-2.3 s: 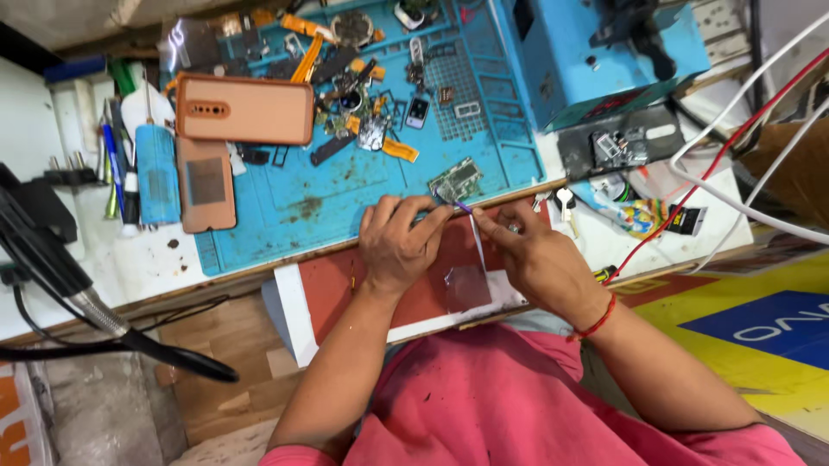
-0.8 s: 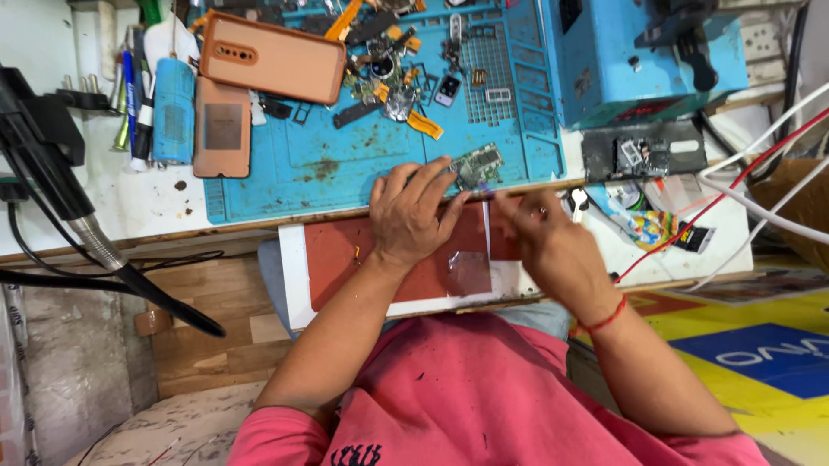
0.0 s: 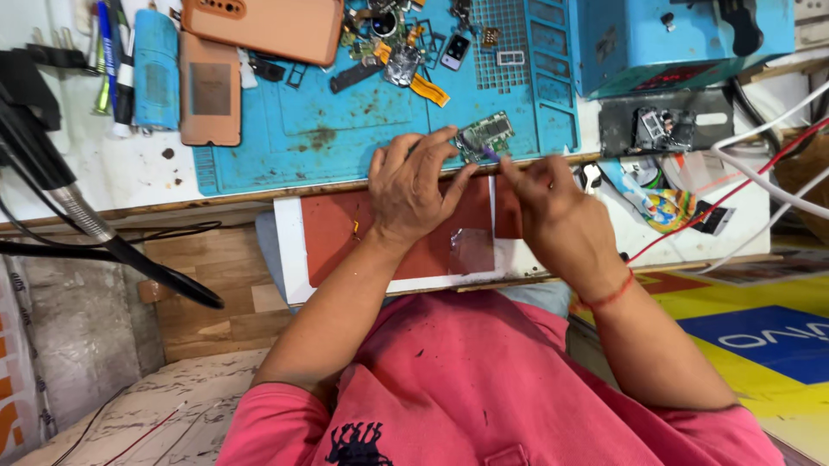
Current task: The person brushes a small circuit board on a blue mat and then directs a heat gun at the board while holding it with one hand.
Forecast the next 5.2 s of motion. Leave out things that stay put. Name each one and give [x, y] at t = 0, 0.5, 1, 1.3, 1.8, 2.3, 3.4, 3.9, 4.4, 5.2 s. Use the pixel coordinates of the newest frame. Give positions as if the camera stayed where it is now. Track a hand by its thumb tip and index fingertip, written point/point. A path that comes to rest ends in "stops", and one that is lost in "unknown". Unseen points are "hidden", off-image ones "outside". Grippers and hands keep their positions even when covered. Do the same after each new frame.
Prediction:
purple toothbrush: [492, 155] [489, 156] [489, 154] [485, 165] [481, 157] [513, 163] [512, 154] [505, 148] [475, 154] [502, 159]
small green circuit board: [483, 136] [482, 140] [484, 135] [481, 141] [481, 139] [480, 147] [472, 150] [462, 162] [463, 158] [469, 158]
left hand: [472, 164]/[450, 150] [474, 170]/[452, 154] [469, 163]/[453, 135] [470, 168]/[450, 150] [469, 166]/[450, 150] [469, 176]/[457, 153] [461, 178]/[451, 164] [443, 186]/[441, 153] [440, 181]/[442, 154] [450, 187]/[442, 160]
right hand: [521, 199]/[499, 164] [510, 199]/[496, 166] [512, 204]/[492, 168] [504, 214]/[488, 180] [505, 198]/[491, 163] [533, 211]/[519, 170] [547, 180]/[529, 152] [548, 176]/[516, 152] [539, 175]/[507, 154] [532, 211]/[508, 174]

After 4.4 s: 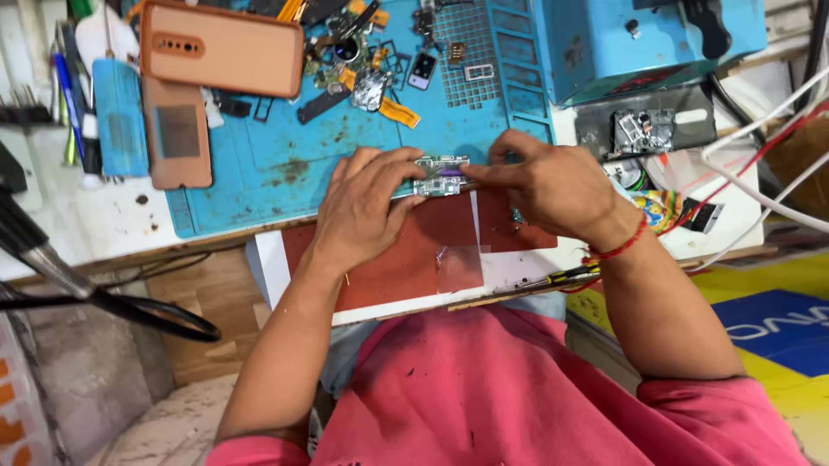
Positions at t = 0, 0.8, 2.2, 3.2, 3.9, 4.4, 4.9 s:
purple toothbrush: [452, 171] [480, 174] [459, 188] [437, 204] [450, 204] [465, 196] [460, 185]
small green circuit board: [440, 176] [445, 177] [442, 174] [418, 187] [426, 184] [418, 205] [418, 205]
left hand: [418, 201]/[417, 175] [428, 206]/[418, 181] [439, 200]/[419, 172] [414, 215]/[398, 196] [423, 208]/[403, 193] [149, 317]/[187, 238] unknown
right hand: [518, 188]/[484, 169] [514, 224]/[486, 190] [497, 234]/[471, 204] [490, 241]/[450, 206] [504, 230]/[468, 197] [499, 230]/[470, 199] [494, 223]/[469, 194]

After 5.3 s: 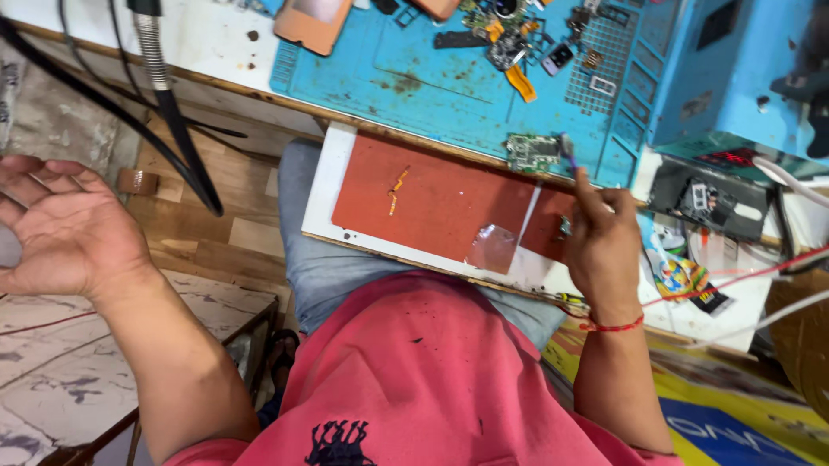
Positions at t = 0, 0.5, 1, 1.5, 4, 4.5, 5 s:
purple toothbrush: [573, 160] [574, 150] [577, 167] [582, 151] hidden [604, 199] [562, 142]
thin metal screwdriver: hidden [207, 167] [307, 176] [315, 132] [77, 367] hidden hidden
left hand: outside [113, 196]/[179, 167] [258, 157]/[294, 179] [244, 127]/[300, 113] [112, 362]/[54, 363] [149, 342]/[145, 345] [356, 44]/[348, 75]
right hand: [576, 211]/[569, 175] [580, 204]/[575, 165] [585, 213]/[582, 176] [595, 199]/[593, 166] unknown

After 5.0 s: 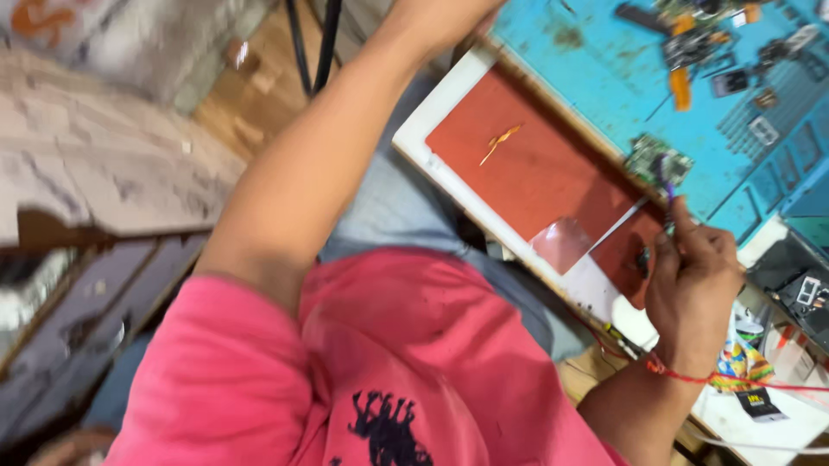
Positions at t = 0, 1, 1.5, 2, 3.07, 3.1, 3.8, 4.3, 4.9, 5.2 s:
purple toothbrush: [670, 189] [689, 207] [656, 194] [659, 192] [654, 191] [643, 185] [690, 173] [675, 201] [692, 185] [649, 200]
small green circuit board: [657, 164] [657, 164] [672, 165] [671, 164] [671, 165] [672, 165] [665, 164] [679, 157] [668, 161] [666, 165]
left hand: outside/[479, 25] [449, 184]/[445, 174] [649, 183]/[682, 130] [653, 176]/[672, 132] [650, 175]/[671, 136] [650, 174]/[673, 135] [647, 172]/[664, 136] [660, 168]/[675, 129] [652, 173]/[665, 136] [642, 182]/[663, 137]
right hand: [665, 237]/[674, 206] [664, 257]/[695, 216] [640, 253]/[657, 206] [650, 252]/[661, 202] [646, 249]/[663, 197] [634, 253]/[647, 198] [665, 230]/[686, 185] [664, 256]/[680, 211] [672, 243]/[697, 194] [638, 265]/[656, 206]

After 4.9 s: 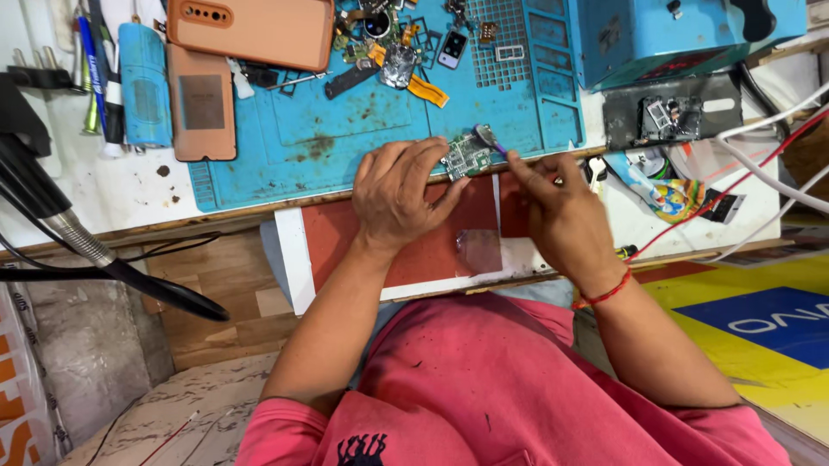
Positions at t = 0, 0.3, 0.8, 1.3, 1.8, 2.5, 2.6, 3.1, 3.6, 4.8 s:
purple toothbrush: [500, 149] [488, 180] [489, 170] [493, 172] [482, 177] [468, 153] [492, 148] [505, 142] [508, 143] [491, 168]
left hand: [464, 173]/[442, 148] [465, 184]/[441, 150] [463, 178]/[440, 151] [463, 179]/[441, 152] [462, 178]/[443, 150] [456, 174]/[438, 147] [455, 176]/[435, 152] [425, 166]/[429, 156] [423, 157]/[432, 142] [466, 185]/[448, 155]
right hand: [534, 195]/[508, 155] [531, 226]/[495, 183] [527, 220]/[494, 178] [534, 219]/[501, 180] [531, 215]/[495, 181] [514, 194]/[480, 165] [533, 187]/[502, 150] [536, 190]/[515, 151] [537, 187]/[518, 153] [527, 210]/[497, 176]

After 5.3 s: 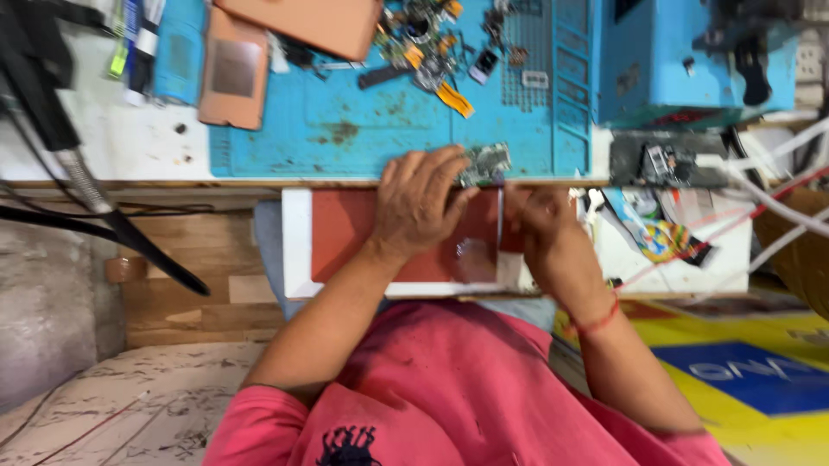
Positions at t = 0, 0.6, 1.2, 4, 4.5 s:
purple toothbrush: [500, 183] [511, 182] [511, 180] [518, 159] [521, 162]
right hand: [530, 226]/[506, 193] [537, 227]/[518, 190] [537, 225]/[516, 191] [533, 201]/[527, 169] [537, 204]/[529, 172]

